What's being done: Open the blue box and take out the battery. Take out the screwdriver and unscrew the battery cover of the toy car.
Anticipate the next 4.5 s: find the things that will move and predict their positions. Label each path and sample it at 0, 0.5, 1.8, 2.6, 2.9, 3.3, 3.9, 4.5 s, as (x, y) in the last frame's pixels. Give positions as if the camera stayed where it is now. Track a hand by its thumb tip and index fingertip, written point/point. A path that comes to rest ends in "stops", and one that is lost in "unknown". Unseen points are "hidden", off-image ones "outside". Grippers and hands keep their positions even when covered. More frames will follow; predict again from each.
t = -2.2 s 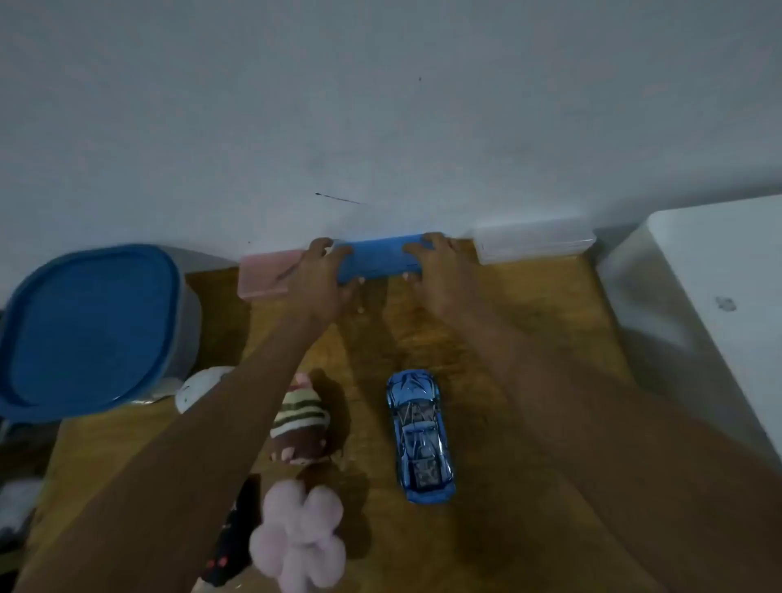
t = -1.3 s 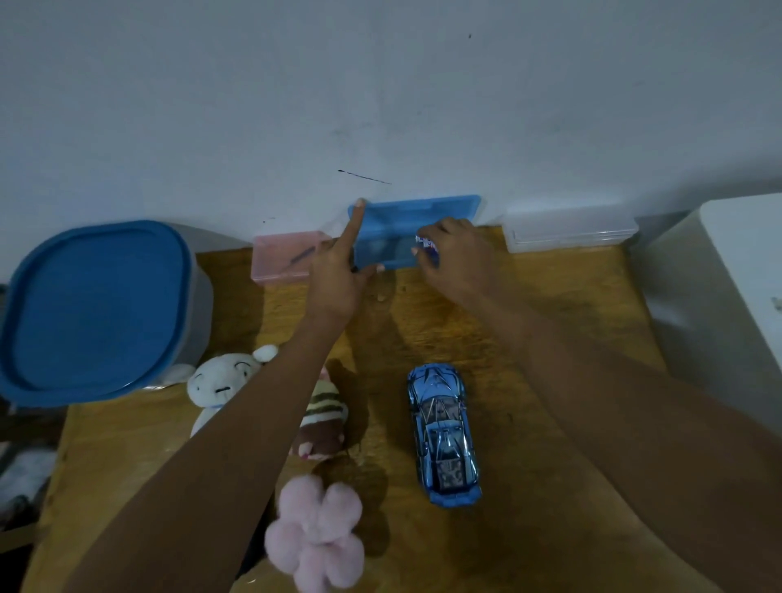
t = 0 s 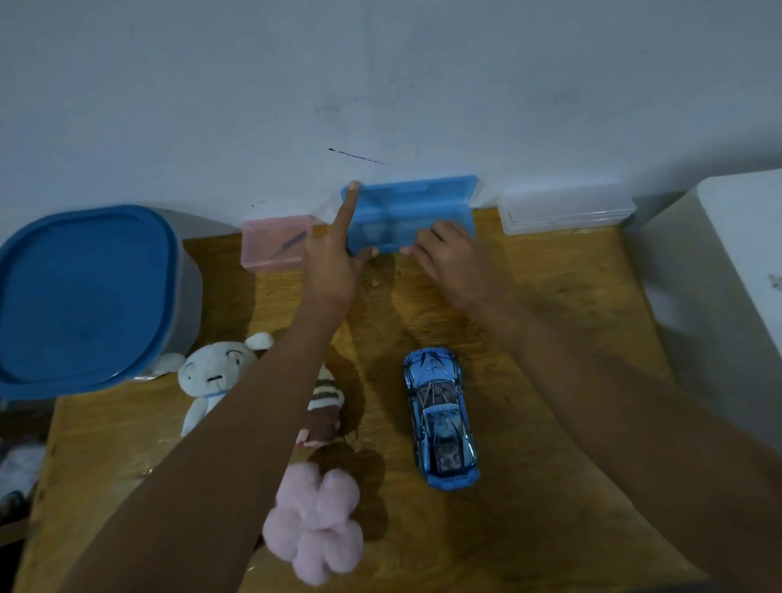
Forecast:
small screwdriver: (292, 241) (292, 241) (292, 241) (292, 241) (292, 241) (292, 241) (296, 250) (292, 200)
left hand: (368, 248)/(344, 180) (367, 248)/(343, 184) (370, 241)/(356, 221) (265, 267)/(252, 228) (273, 270)/(256, 240) (271, 267)/(228, 211) (280, 269)/(231, 209) (276, 264)/(222, 208)
right hand: (410, 248)/(425, 246) (419, 265)/(432, 261) (433, 238)/(435, 223) (297, 263)/(289, 236) (294, 259)/(288, 230) (274, 215)/(289, 200) (284, 253)/(299, 237) (292, 207)/(290, 198)

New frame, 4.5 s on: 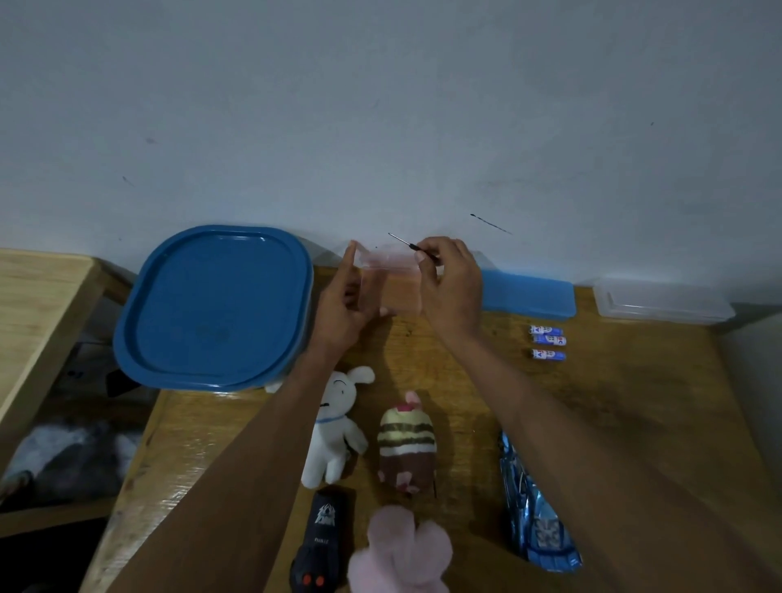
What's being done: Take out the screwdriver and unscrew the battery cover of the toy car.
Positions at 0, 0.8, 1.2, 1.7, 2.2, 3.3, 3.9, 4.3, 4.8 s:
small screwdriver: (414, 247) (415, 282) (492, 287) (621, 400) (677, 432) (700, 392) (657, 404) (671, 405) (657, 392)
blue toy car: (535, 511) (535, 511) (535, 511) (551, 501) (546, 486) (596, 484) (632, 499) (648, 511) (642, 503)
black battery cover: hidden hidden hidden hidden hidden hidden (630, 473) (644, 483) (639, 475)
left hand: (387, 302)/(351, 244) (375, 306)/(371, 262) (448, 334)/(432, 298) (602, 491)/(545, 429) (581, 507)/(553, 415) (589, 436)/(617, 408) (633, 494)/(636, 433) (639, 509)/(646, 454) (632, 500)/(635, 444)
right hand: (423, 255)/(421, 246) (423, 286)/(418, 281) (504, 296)/(502, 292) (634, 420)/(633, 411) (717, 461)/(714, 453) (755, 416)/(752, 393) (721, 418)/(721, 395) (723, 416)/(754, 408) (702, 405)/(722, 390)

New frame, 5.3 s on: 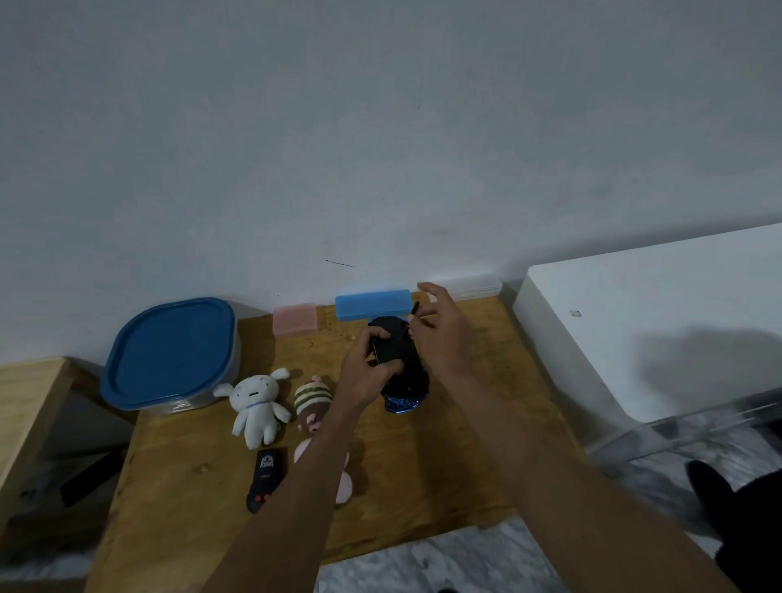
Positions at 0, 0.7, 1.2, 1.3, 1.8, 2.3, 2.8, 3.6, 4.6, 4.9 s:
small screwdriver: (411, 317) (409, 309) (407, 308) (411, 307) (412, 305) (414, 307) (435, 315) (452, 408) (457, 428) (457, 428)
blue toy car: (400, 363) (402, 360) (405, 358) (407, 358) (407, 358) (408, 361) (395, 358) (393, 387) (368, 379) (367, 369)
black battery cover: (395, 351) (395, 348) (398, 345) (400, 346) (401, 344) (402, 347) (393, 349) (393, 383) (361, 373) (384, 344)
left hand: (400, 366)/(390, 340) (400, 362)/(389, 336) (407, 359)/(396, 334) (409, 359)/(397, 335) (407, 358)/(396, 332) (407, 363)/(396, 337) (397, 369)/(388, 337) (398, 402)/(385, 367) (374, 394)/(361, 354) (379, 394)/(359, 345)
right hand: (411, 318)/(417, 292) (409, 308)/(413, 293) (407, 308)/(410, 287) (410, 306)/(414, 289) (412, 305)/(416, 291) (417, 308)/(418, 289) (438, 315)/(441, 303) (456, 411)/(452, 402) (376, 358)/(371, 351) (399, 326)/(395, 322)

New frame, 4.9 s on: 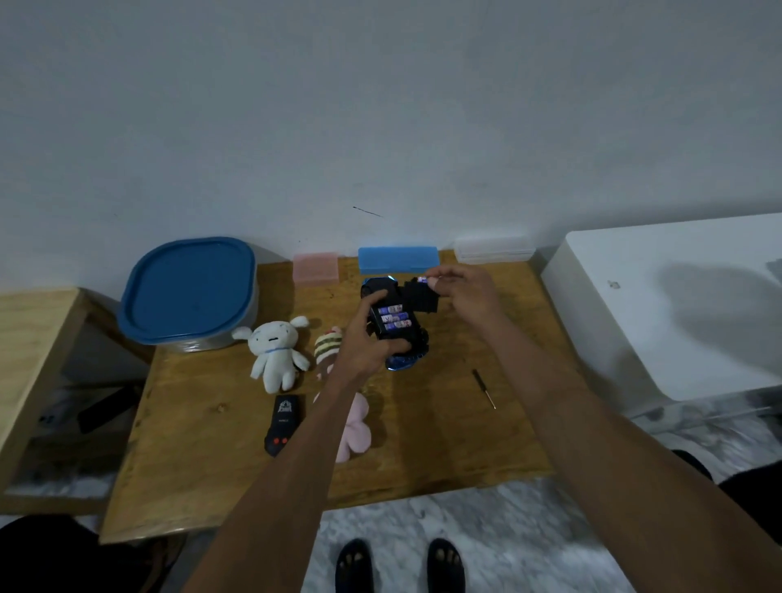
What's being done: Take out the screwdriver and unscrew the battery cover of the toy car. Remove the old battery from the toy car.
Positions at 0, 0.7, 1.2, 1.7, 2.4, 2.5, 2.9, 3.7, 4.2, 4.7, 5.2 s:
blue toy car: (395, 323) (410, 334) (417, 327) (417, 323) (412, 316) (411, 315) (412, 316) (416, 317) (419, 315) (417, 307) (413, 300)
black battery cover: (420, 296) (452, 387) stops
blue and white battery: (391, 309) (408, 322) (415, 315) (414, 311) (433, 281) (432, 283) hidden hidden hidden hidden hidden
blue and white battery: (395, 318) (410, 331) (417, 323) (419, 321) (413, 310) (412, 309) (406, 314) (413, 312) (418, 311) (458, 284) (454, 304)
blue and white battery: (397, 325) (413, 340) (419, 332) (421, 328) (415, 319) (414, 317) hidden hidden hidden (420, 312) (419, 305)
left hand: (406, 349)/(388, 297) (417, 363)/(403, 307) (423, 356)/(408, 301) (436, 354)/(411, 297) (429, 345)/(403, 290) (427, 344)/(401, 288) (426, 354)/(406, 288) (429, 352)/(407, 286) (425, 351)/(408, 285) (425, 345)/(405, 279) (427, 337)/(403, 273)
right hand: (433, 280)/(428, 275) (458, 372)/(457, 366) (433, 309)/(436, 309) (422, 304)/(430, 308) (436, 280)/(437, 275) (430, 281)/(424, 282) (407, 315)/(407, 307) (402, 307)/(413, 311) (413, 315)/(410, 304) (447, 272)/(440, 288) (430, 297)/(435, 301)

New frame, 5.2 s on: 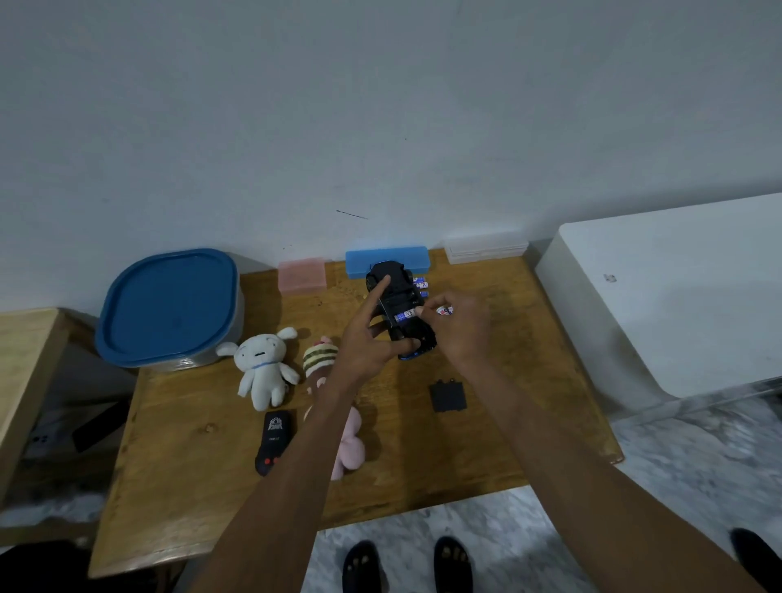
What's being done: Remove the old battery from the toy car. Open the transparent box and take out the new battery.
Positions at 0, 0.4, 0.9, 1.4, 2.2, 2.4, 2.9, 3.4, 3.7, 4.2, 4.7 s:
blue toy car: (401, 309) (400, 306) (401, 304) (404, 325) (395, 355) (394, 349) (393, 338) stops
blue and white battery: (445, 311) (442, 309) (446, 304) (460, 295) (468, 325) (471, 322) (500, 286) (516, 257) (508, 261) (512, 234) hidden
blue and white battery: (408, 314) (409, 313) (411, 306) (443, 301) hidden hidden hidden hidden hidden hidden hidden
left hand: (417, 347)/(390, 281) (423, 344)/(393, 280) (421, 342)/(393, 279) (412, 360)/(392, 294) (397, 393)/(380, 325) (393, 385)/(375, 320) (418, 303)/(387, 258) (474, 259)/(464, 237) (464, 258)/(457, 241) (462, 261)/(448, 226) (463, 259)/(450, 220)
right hand: (419, 305)/(424, 308) (420, 302)/(425, 304) (418, 300)/(427, 299) (450, 283)/(440, 277) (456, 319)/(451, 312) (460, 315)/(453, 308) (490, 278)/(484, 276) (504, 247)/(503, 243) (494, 254)/(499, 239) (496, 225)/(502, 214) (476, 241)/(488, 244)

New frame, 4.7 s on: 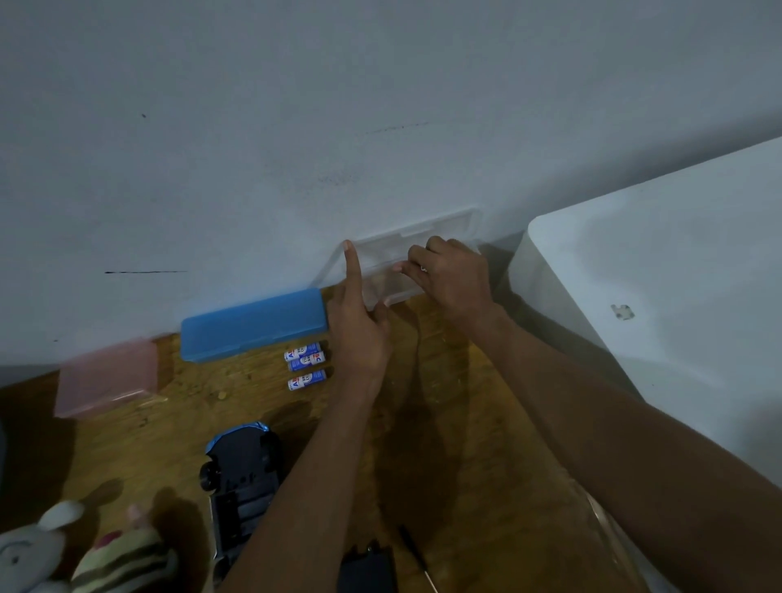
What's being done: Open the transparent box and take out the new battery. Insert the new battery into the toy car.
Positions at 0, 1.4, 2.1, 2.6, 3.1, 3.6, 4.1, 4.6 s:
bunch of three blue and white batteries: (305, 366) (305, 366) (305, 366) (300, 365) (296, 365) (306, 378) (319, 394) (235, 383)
blue toy car: (243, 493) (243, 493) (243, 493) (243, 493) (253, 518) (252, 510) (227, 506) (179, 461)
transparent plastic box: (407, 257) (411, 269) (416, 269) (425, 275) stops
left hand: (382, 298)/(341, 244) (382, 302)/(345, 248) (382, 298)/(372, 272) (313, 315)/(308, 294) (261, 486)/(229, 411) outside/(240, 440) outside/(204, 425) (212, 529)/(120, 386)
right hand: (399, 264)/(420, 264) (427, 265)/(437, 251) (434, 268)/(449, 253) (355, 290)/(354, 273) (293, 399)/(274, 364) (305, 409)/(307, 394) (293, 386)/(299, 408) (198, 386)/(209, 384)

